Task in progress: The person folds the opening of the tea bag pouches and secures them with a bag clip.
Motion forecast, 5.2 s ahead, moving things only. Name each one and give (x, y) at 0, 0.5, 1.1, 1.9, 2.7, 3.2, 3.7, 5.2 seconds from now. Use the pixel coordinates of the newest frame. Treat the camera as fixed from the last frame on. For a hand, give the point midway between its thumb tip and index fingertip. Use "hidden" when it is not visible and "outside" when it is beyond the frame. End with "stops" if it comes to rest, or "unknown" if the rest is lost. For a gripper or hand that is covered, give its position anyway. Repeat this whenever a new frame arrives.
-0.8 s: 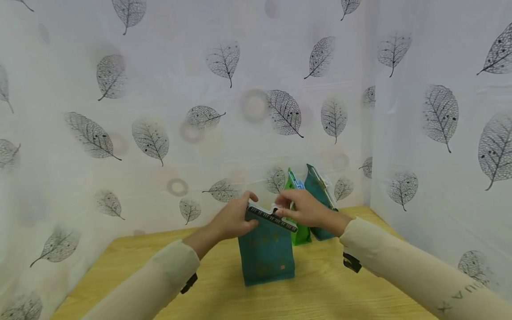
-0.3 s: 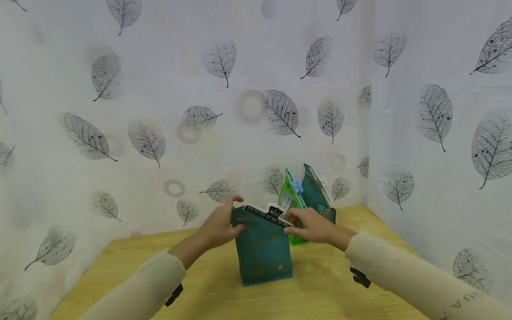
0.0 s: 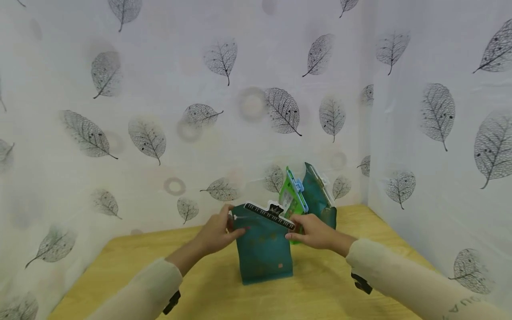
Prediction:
teal tea pouch with black-and-white clip: (264, 246) (263, 246) (262, 244) (263, 240) (263, 238) (265, 239) (267, 235) (267, 217)
left hand: (242, 224) (247, 250) (250, 257) (249, 252) (239, 249) (249, 255) (258, 257) (264, 256)
right hand: (288, 236) (285, 255) (282, 254) (285, 247) (285, 253) (284, 263) (281, 261) (277, 241)

